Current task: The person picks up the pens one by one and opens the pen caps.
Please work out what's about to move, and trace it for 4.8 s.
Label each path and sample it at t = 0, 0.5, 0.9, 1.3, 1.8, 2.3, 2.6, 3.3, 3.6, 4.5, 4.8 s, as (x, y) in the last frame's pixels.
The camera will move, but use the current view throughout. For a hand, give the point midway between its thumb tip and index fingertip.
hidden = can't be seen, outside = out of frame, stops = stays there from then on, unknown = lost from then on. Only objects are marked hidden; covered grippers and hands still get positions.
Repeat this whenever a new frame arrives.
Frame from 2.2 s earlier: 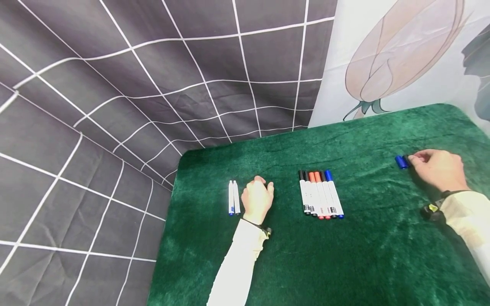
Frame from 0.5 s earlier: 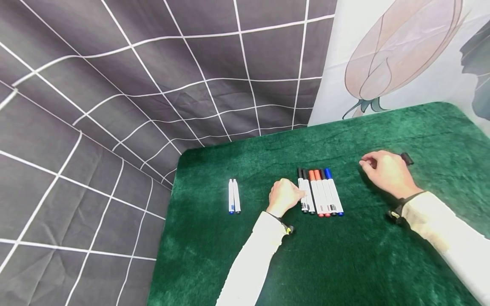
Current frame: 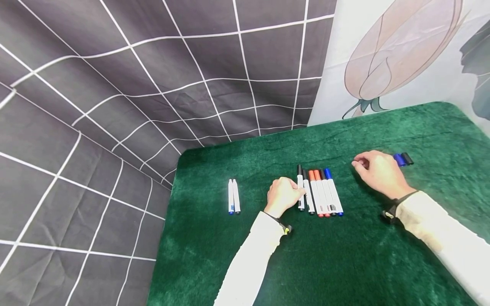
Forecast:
white marker with black end: (301, 190) (303, 185) (305, 183) (309, 182) (311, 184) (307, 184) (307, 183) (311, 182) stops
black marker cap: (299, 169) (309, 167) (314, 167) (319, 169) (325, 174) (328, 181) (325, 182) stops
left hand: (305, 192) (307, 187) (308, 186) (311, 186) (312, 186) (309, 185) (309, 184) (314, 183) (317, 184) stops
right hand: (360, 162) (352, 162) (342, 161) (332, 166) (325, 175) (325, 183) stops

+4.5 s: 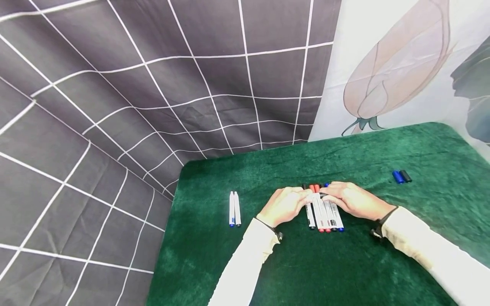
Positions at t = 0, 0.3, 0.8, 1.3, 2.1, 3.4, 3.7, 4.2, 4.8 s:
white marker with black end: (313, 196) (313, 196) (313, 197) (313, 198) (306, 195) (263, 187) (255, 186) (246, 190) (242, 194)
black marker cap: (324, 195) (324, 195) (324, 196) (323, 198) (332, 192) (345, 187) (353, 186) (360, 185) (380, 177)
left hand: (317, 198) (317, 200) (318, 200) (318, 202) (311, 199) (268, 188) (260, 188) (248, 193) (243, 198)
right hand: (326, 197) (326, 198) (327, 199) (327, 200) (334, 194) (349, 188) (355, 188) (361, 186) (383, 179)

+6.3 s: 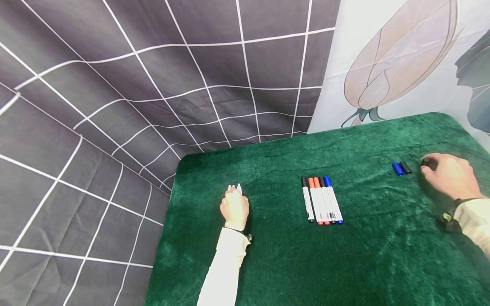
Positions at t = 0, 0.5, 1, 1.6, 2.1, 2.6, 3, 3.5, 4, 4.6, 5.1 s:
white marker with black end: (240, 190) (240, 189) (239, 189) (240, 196) (240, 202) stops
black marker cap: (426, 162) (421, 164) (413, 165) stops
white marker with black end: (308, 204) (308, 204) (308, 204) (308, 204) (308, 204) (308, 204) (309, 204) (303, 202) (298, 195) (300, 192) (306, 191)
black marker cap: (304, 182) (304, 182) (304, 182) (304, 182) (304, 182) (304, 182) (305, 182) (303, 181) (301, 174) (306, 174) (315, 179)
left hand: (241, 195) (241, 192) (242, 192) (248, 190) (279, 186) (304, 196) (308, 202) (307, 200) (303, 196) (305, 194) (310, 195)
right hand: (434, 164) (434, 165) (428, 167) (426, 167) (428, 167) (427, 163) (415, 161) (400, 161) (374, 164) (344, 171) (329, 173)

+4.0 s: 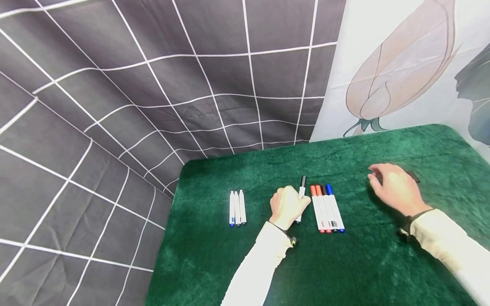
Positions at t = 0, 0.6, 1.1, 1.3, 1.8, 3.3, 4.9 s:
white marker with black end: (300, 201) (302, 198) (308, 198) (310, 199) stops
black marker cap: (303, 181) (308, 181) (318, 186) (320, 190) (321, 197) stops
left hand: (305, 202) (307, 200) (312, 202) (313, 204) (311, 205) (317, 201) (317, 205)
right hand: (376, 173) (346, 178) (331, 180) (328, 182) (326, 197) (323, 203) (328, 203)

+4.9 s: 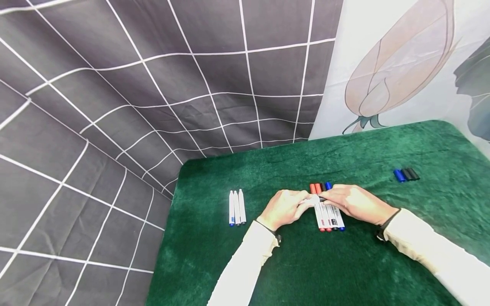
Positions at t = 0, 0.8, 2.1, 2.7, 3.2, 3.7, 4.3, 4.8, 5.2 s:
white marker with black end: (313, 199) (281, 186) (271, 185) (254, 187) (250, 191) (247, 194) stops
black marker cap: (322, 199) (356, 175) (347, 186) (349, 187) (353, 186) (358, 184) (371, 182) (369, 179) (383, 174)
left hand: (317, 204) (290, 191) (278, 186) (258, 189) (252, 195) (250, 199) stops
right hand: (328, 201) (358, 179) (348, 189) (352, 189) (355, 188) (359, 186) (373, 184) (371, 180) (376, 176)

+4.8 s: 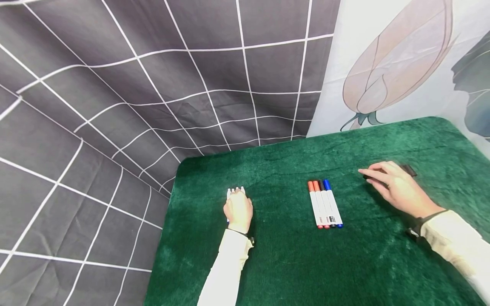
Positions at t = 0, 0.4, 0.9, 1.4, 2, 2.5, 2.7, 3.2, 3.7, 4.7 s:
black marker cap: (367, 177) (381, 171) (396, 164) (420, 163) (415, 167) (417, 169) (417, 168) hidden hidden (416, 170)
left hand: (245, 196) (246, 196) (246, 193) (247, 194) (249, 193) (256, 193) (263, 191) (294, 194) (307, 200) (318, 208)
right hand: (369, 177) (374, 174) (401, 164) (429, 162) (428, 167) (429, 167) (431, 167) (424, 159) (402, 162) (373, 172)

